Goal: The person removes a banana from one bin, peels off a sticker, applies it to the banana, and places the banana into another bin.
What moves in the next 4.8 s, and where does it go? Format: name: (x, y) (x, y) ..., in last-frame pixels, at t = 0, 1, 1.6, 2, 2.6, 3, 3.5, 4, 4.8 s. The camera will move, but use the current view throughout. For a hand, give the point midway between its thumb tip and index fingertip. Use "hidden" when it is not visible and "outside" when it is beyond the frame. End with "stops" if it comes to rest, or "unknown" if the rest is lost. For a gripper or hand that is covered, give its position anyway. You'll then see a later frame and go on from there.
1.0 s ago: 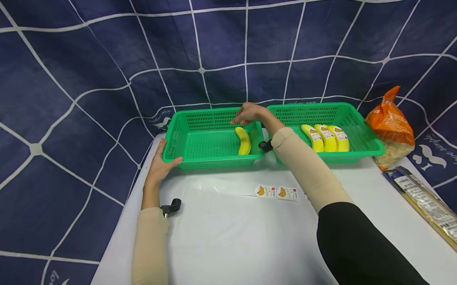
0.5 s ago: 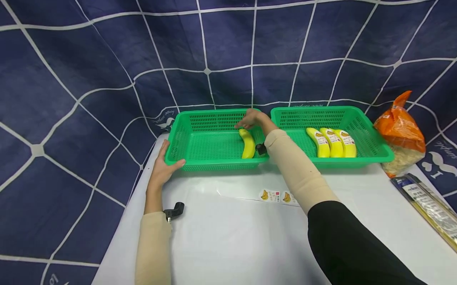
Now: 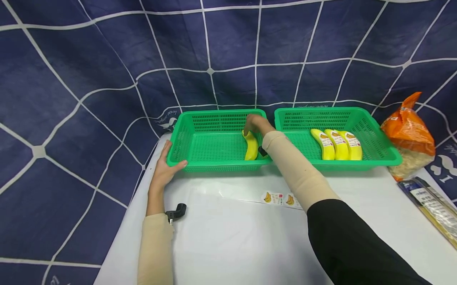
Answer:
yellow banana: (252, 146) (248, 147) (246, 145) (246, 141) (262, 138) (275, 171) (283, 227) (288, 241) (286, 240)
right hand: (244, 129) (243, 136) (241, 132) (242, 125) (256, 123) (265, 152) (275, 206) (280, 223) (279, 223)

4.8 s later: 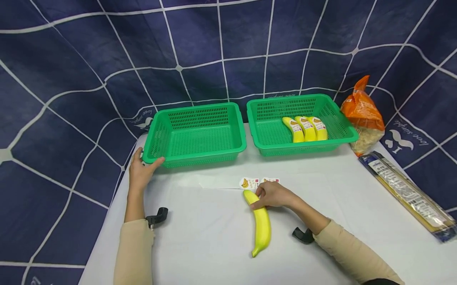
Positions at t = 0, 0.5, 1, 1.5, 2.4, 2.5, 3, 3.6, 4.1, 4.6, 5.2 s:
banana label sticker: (249, 183) (249, 183) (249, 183) (249, 183) (249, 183) (249, 183) (249, 183) (246, 184) (244, 185) (247, 179) (255, 175)
left hand: (144, 152) (170, 157) (219, 179) (231, 190) (231, 197) stops
right hand: (253, 206) (253, 205) (257, 198) (255, 191) (244, 180) (242, 181) (238, 185) (233, 185) (235, 183) (241, 179) (251, 172)

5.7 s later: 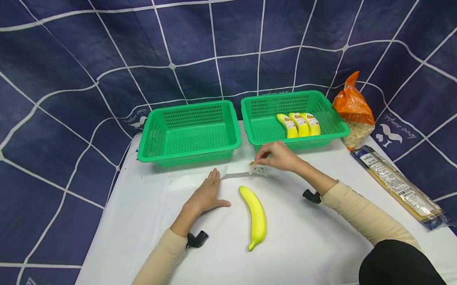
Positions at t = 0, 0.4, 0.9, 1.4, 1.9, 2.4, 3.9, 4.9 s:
banana label sticker: (257, 169) (253, 176) (257, 186) (256, 202) stops
left hand: (222, 189) (220, 185) (240, 196) (249, 209) (249, 209) unknown
right hand: (253, 164) (253, 171) (257, 179) (253, 194) (251, 196) (251, 196) (258, 210) (256, 206)

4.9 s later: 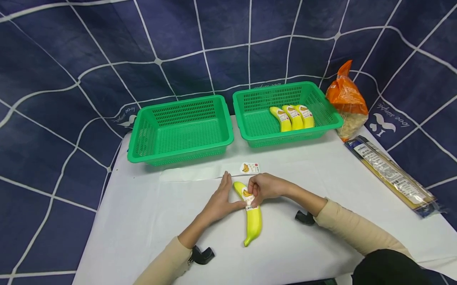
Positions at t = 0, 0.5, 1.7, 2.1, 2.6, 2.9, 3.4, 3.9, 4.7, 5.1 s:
yellow banana: (253, 212) (253, 212) (250, 214) (251, 215) (251, 215) (254, 212) (267, 202) (284, 174) (277, 110) (271, 111)
banana label sticker: (249, 199) (248, 200) (247, 202) (247, 202) (247, 202) (250, 200) (263, 191) (278, 163) (273, 101) (267, 103)
left hand: (235, 189) (232, 184) (247, 143) (252, 130) (249, 124) stops
right hand: (250, 204) (249, 202) (243, 202) (243, 201) (243, 201) (245, 201) (259, 190) (273, 161) (269, 99) (265, 102)

